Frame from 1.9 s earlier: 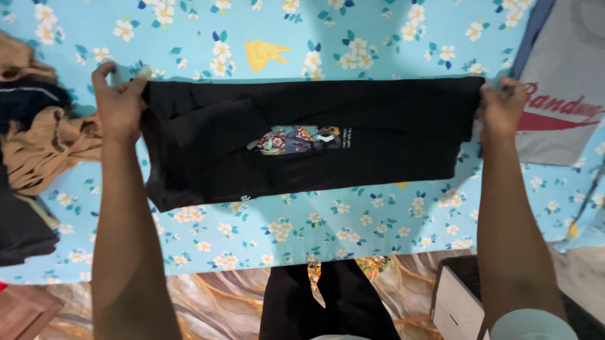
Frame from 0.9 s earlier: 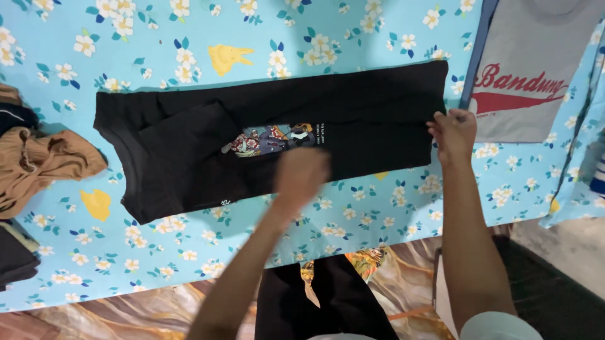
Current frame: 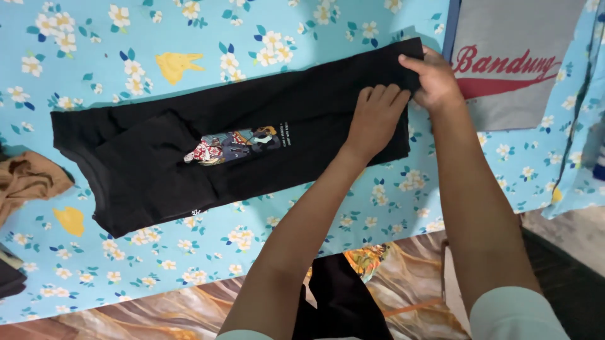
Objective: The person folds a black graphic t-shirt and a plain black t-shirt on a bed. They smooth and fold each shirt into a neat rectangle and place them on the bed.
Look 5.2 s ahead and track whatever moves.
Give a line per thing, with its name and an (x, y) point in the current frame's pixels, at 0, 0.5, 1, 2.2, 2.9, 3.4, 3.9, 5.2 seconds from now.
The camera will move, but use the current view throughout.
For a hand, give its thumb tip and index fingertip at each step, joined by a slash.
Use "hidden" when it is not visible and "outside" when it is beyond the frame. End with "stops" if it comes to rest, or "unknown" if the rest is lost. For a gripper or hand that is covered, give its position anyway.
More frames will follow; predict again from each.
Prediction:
black graphic t-shirt: (242, 144) (244, 146) (233, 147) (250, 127) (249, 132) (253, 136) (255, 137) (260, 127)
left hand: (398, 109)/(407, 92) (355, 146)/(351, 126) (361, 135)/(365, 118) (257, 206)/(256, 197) (127, 220)/(117, 225) (122, 225)/(114, 226) (269, 187)/(266, 179) (414, 154)/(418, 126)
right hand: (404, 58)/(401, 50) (408, 60)/(415, 49) (399, 67)/(412, 48) (406, 146)/(406, 133) (408, 143)/(408, 132) (416, 148)/(419, 142) (409, 137)/(409, 131) (422, 55)/(439, 41)

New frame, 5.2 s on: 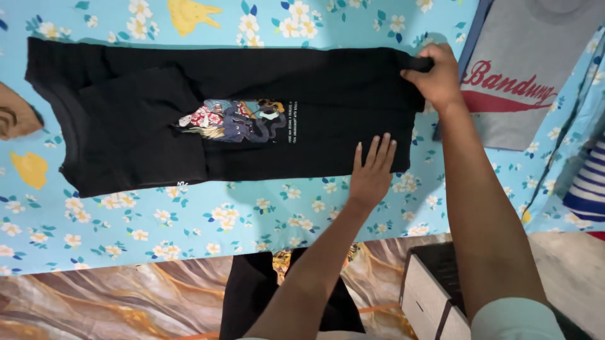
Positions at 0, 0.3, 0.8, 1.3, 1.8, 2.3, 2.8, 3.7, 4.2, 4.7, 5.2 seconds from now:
black graphic t-shirt: (236, 117) (241, 111) (208, 109) (200, 109) (197, 104) (212, 114) (206, 117) (130, 122) (94, 127) (138, 131) (281, 133)
left hand: (385, 167)/(392, 141) (384, 169)/(392, 143) (333, 157)/(329, 147) (322, 165)/(313, 167) (322, 170)/(312, 158) (360, 189)/(366, 157) (357, 181)/(349, 152) (109, 173)/(91, 173) (67, 192)/(59, 190) (128, 118)/(115, 114) (235, 75)/(237, 68)
right hand: (404, 73)/(421, 63) (419, 64)/(436, 50) (308, 61)/(313, 50) (328, 50)/(324, 45) (335, 48)/(332, 36) (356, 67)/(327, 59) (355, 69)/(323, 54) (81, 51)/(44, 18) (101, 33)/outside (203, 158)/(215, 146) (387, 180)/(390, 157)

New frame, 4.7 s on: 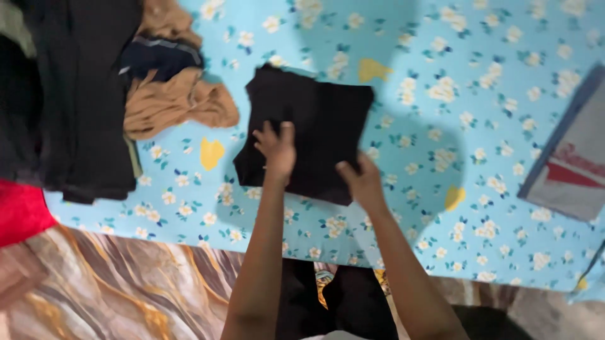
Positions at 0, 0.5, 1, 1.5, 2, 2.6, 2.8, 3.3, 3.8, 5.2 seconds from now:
black graphic t-shirt: (304, 135) (389, 157) (514, 203) (598, 136) (579, 134) stops
plain black t-shirt: (85, 99) (85, 99) (85, 99) (85, 99) (85, 99) (85, 99) (85, 99) (85, 99) (85, 99) outside
left hand: (293, 126)/(270, 122) (381, 111)/(369, 108) (525, 120)/(515, 124) (546, 128)/(547, 132) (539, 160)/(531, 159) (549, 178)/(546, 158) outside outside outside outside
right hand: (338, 165)/(346, 158) (484, 208)/(484, 192) (548, 242)/(554, 227) outside outside (588, 200)/outside outside outside outside outside

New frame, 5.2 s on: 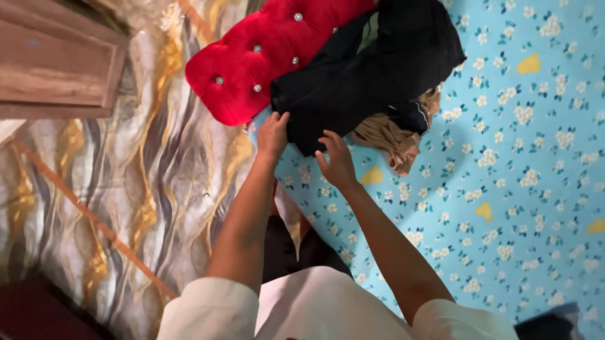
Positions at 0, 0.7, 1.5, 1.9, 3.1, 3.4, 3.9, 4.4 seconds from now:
plain black t-shirt: (369, 76) (416, 77) (439, 315) (435, 323) outside outside outside outside
left hand: (283, 125)/(288, 116) (368, 156)/(373, 152) outside outside outside outside outside outside
right hand: (316, 152)/(321, 139) (369, 156)/(374, 144) outside outside outside outside outside outside

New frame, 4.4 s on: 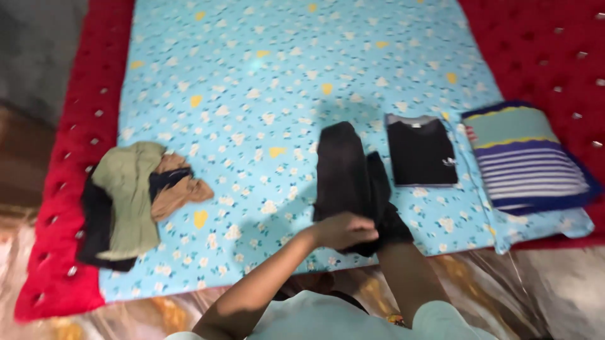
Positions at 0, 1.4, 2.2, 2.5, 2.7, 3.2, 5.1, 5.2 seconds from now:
plain black t-shirt: (352, 189) (237, 212) (251, 197) (240, 186) (244, 184) (265, 197) (261, 165) (245, 185)
left hand: (375, 233)/(364, 235) (169, 201)/(163, 201) (248, 153)/(251, 139) (224, 138)/(225, 140) (211, 149)/(210, 154) (251, 155)/(249, 155) (223, 199)/(224, 202) (225, 192)/(238, 181)
right hand: (331, 185)/(327, 169) (294, 166)/(291, 165) (250, 162)/(245, 144) (273, 177)/(269, 165) (276, 155)/(272, 153) (255, 145)/(250, 133) (329, 91)/(324, 83) (286, 125)/(278, 114)

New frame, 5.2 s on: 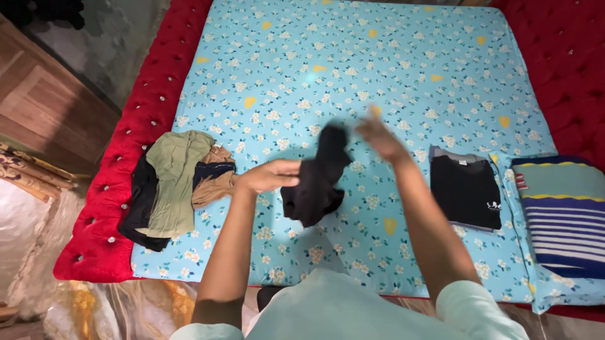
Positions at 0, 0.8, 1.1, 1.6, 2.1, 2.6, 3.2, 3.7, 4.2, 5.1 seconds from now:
plain black t-shirt: (317, 181) (318, 189) (316, 195) (325, 186) (328, 182) (322, 142) (312, 135) (311, 124) (295, 133) (294, 143)
left hand: (297, 184)/(310, 176) (306, 158)/(298, 165) (321, 160)/(315, 164) (321, 159)/(316, 158) (325, 165)/(321, 150) (272, 114)/(263, 120) (285, 71)/(288, 65) (346, 31)/(350, 14) (264, 61)/(251, 44) (309, 173)/(307, 167)
right hand: (361, 133)/(355, 121) (328, 139)/(328, 142) (321, 165)/(315, 165) (322, 167)/(314, 162) (326, 165)/(319, 155) (424, 117)/(432, 115) (429, 162)/(435, 160) (327, 200)/(337, 177) (334, 201)/(330, 196) (321, 176)/(317, 183)

